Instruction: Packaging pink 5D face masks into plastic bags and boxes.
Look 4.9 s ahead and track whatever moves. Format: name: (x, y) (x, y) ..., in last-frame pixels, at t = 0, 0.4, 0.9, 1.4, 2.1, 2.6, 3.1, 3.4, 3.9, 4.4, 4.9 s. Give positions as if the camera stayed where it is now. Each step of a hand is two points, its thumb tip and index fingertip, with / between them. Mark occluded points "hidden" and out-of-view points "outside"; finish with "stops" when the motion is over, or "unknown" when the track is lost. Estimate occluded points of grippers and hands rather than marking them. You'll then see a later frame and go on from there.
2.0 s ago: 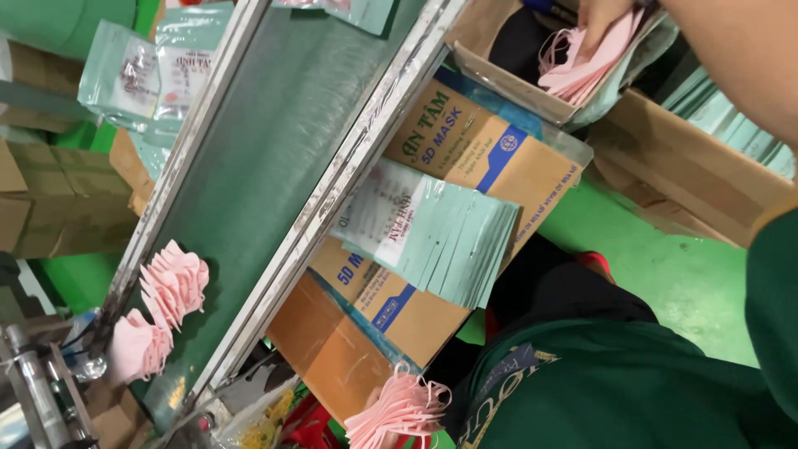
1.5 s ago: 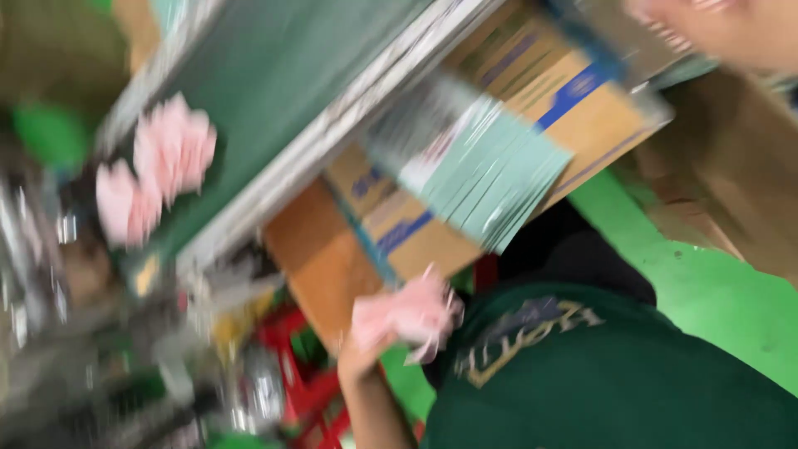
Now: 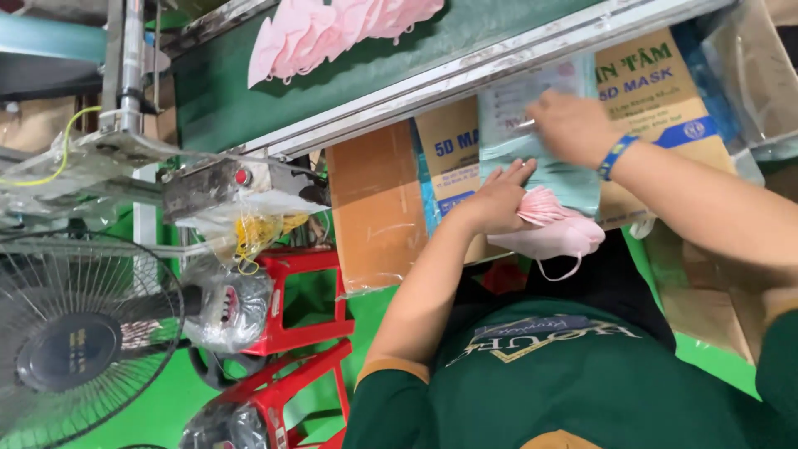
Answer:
bunch of pink masks: (551, 227) (519, 166) (510, 130) (571, 233) (549, 239) (658, 167) hidden hidden hidden hidden hidden
mint green plastic mask bag: (536, 118) (542, 112) (538, 109) (559, 218) (542, 221) (643, 140) outside hidden hidden hidden hidden
bunch of pink masks: (387, 15) (387, 15) hidden hidden hidden hidden outside outside (388, 233) (392, 246) (391, 258)
left hand: (531, 228)/(529, 202) (495, 179)/(505, 159) (494, 170)/(508, 151) (528, 217)/(517, 194) (503, 229)/(485, 230) (503, 173)/(491, 146) (406, 3)/outside (501, 51)/(486, 46) (420, 240)/(393, 185) (429, 255)/(398, 212) (402, 243)/(389, 215)
right hand: (540, 128)/(536, 116) (567, 121)/(548, 116) (512, 190)/(501, 151) (565, 201)/(550, 186) (582, 188)/(575, 181) (669, 142)/(660, 140) (622, 65)/(648, 11) (488, 140)/(497, 50) (444, 235)/(425, 181) (442, 261)/(420, 226) (435, 247)/(412, 219)

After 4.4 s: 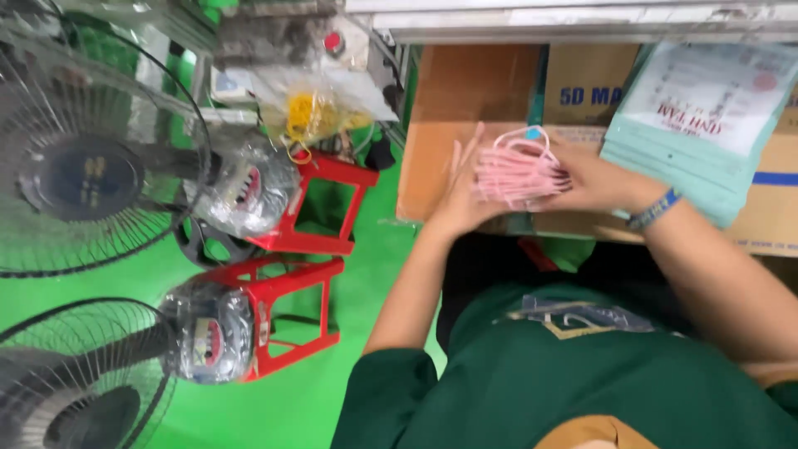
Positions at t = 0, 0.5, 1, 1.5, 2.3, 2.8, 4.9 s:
bunch of pink masks: (520, 172) (516, 184) (569, 168) (671, 218) (713, 69) (777, 185) hidden
mint green plastic mask bag: (698, 110) (698, 110) (698, 110) (711, 91) (794, 89) (694, 192) outside
left hand: (514, 195)/(503, 136) (493, 172)/(493, 136) (542, 209)/(535, 155) (631, 213)/(669, 154) (657, 116)/(665, 94) (664, 213)/(685, 189) outside
right hand: (540, 206)/(528, 160) (533, 189)/(522, 150) (560, 226)/(545, 180) (695, 141)/(703, 135) (697, 129)/(727, 73) (666, 218)/(653, 160) unknown

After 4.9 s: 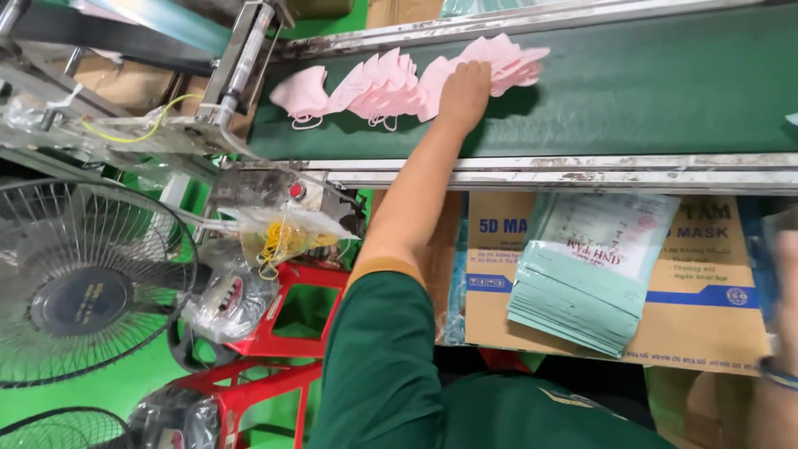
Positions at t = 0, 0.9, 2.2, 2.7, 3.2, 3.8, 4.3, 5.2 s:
bunch of pink masks: (493, 69) (427, 319) (435, 296) (437, 341) (565, 354) (568, 350) (581, 334) (601, 364)
mint green plastic mask bag: (596, 249) (596, 249) (596, 249) (596, 249) (587, 241) (585, 259) (625, 250) (564, 378)
left hand: (483, 86)/(484, 69) (428, 325)/(419, 274) (438, 306)/(422, 277) (422, 329)/(428, 303) (547, 345)/(560, 325) (553, 337)/(570, 314) (555, 323)/(575, 280) (555, 379)/(573, 368)

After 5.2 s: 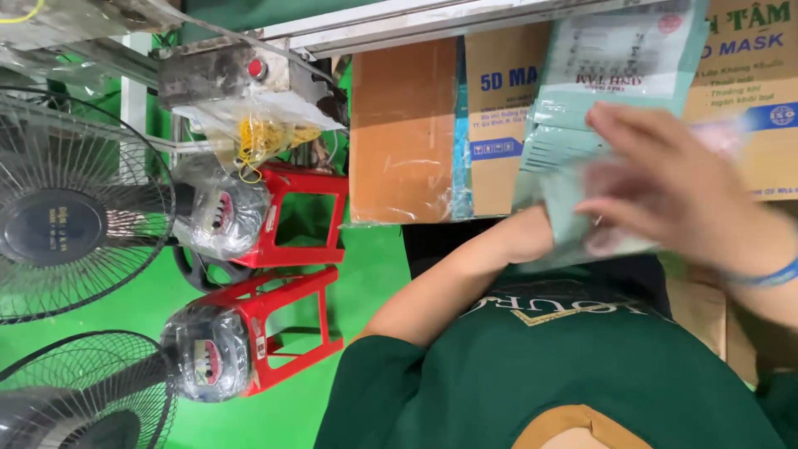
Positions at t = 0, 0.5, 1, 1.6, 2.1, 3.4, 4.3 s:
bunch of pink masks: (661, 187) (629, 240) (633, 238) outside outside hidden hidden
mint green plastic mask bag: (630, 200) (634, 208) (635, 219) outside outside hidden hidden
bunch of pink masks: hidden hidden hidden outside outside (442, 165) (466, 137)
left hand: (598, 220)/(616, 208) (589, 185)/(584, 136) (566, 209)/(540, 198) outside outside (450, 200)/(418, 147) (436, 192)/(411, 142)
right hand: (583, 223)/(571, 177) (622, 186)/(612, 166) (670, 177)/(659, 163) (796, 21)/(783, 4) (664, 22)/outside (456, 198)/(451, 135) (462, 184)/(448, 154)

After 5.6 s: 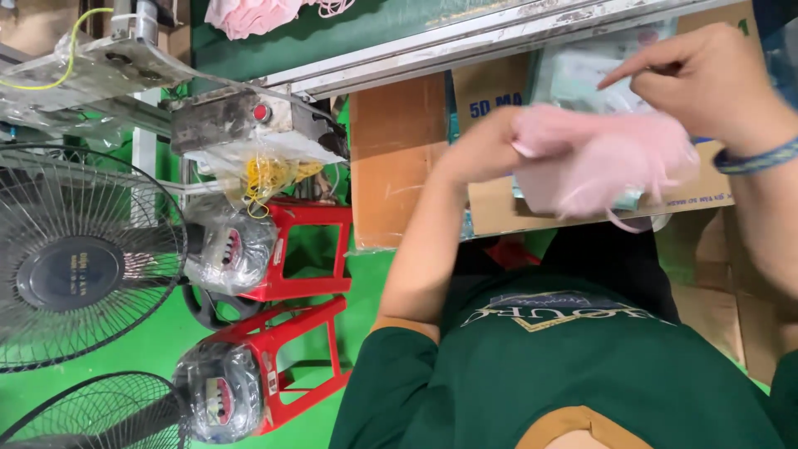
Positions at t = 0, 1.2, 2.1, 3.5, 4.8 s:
bunch of pink masks: (598, 160) hidden (601, 285) hidden hidden
mint green plastic mask bag: (605, 81) (559, 237) (591, 276) outside hidden
bunch of pink masks: hidden hidden hidden outside (480, 113)
left hand: (560, 163)/(574, 137) (568, 276)/(579, 258) (553, 263)/(550, 245) outside (470, 177)/(459, 121)
right hand: (642, 76)/(619, 72) (585, 253)/(566, 230) (612, 237)/(610, 228) (682, 43)/(687, 20) (489, 155)/(494, 114)

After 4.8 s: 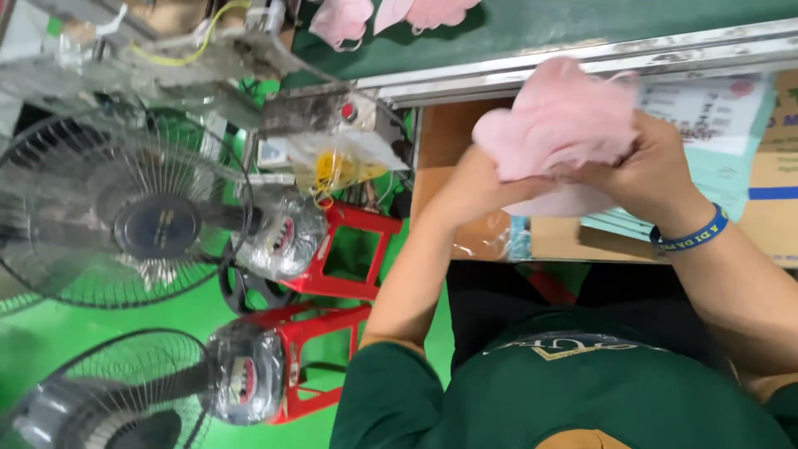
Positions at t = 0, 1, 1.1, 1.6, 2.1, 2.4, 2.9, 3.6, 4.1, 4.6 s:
bunch of pink masks: (559, 131) (499, 196) (509, 213) (513, 224) (523, 213) (508, 224) (645, 232) (633, 123) (670, 244) (695, 259)
mint green plastic mask bag: (698, 131) (698, 131) (698, 131) (698, 131) (698, 131) (698, 131) (683, 117) (728, 111) (691, 241) (644, 283)
left hand: (543, 188)/(540, 134) (494, 224)/(474, 179) (500, 229)/(480, 181) (489, 210)/(480, 190) (515, 255)/(496, 202) (505, 232)/(506, 198) (639, 228)/(643, 202) (604, 154)/(610, 141) (563, 298)/(585, 303) (579, 326)/(585, 321)
right hand: (566, 170)/(576, 132) (520, 225)/(511, 195) (523, 222)/(519, 199) (512, 220)/(503, 196) (522, 244)/(513, 223) (672, 157)/(667, 143) (672, 133)/(673, 122) (610, 178)/(622, 128) (575, 273)/(570, 242) (617, 306)/(605, 278)

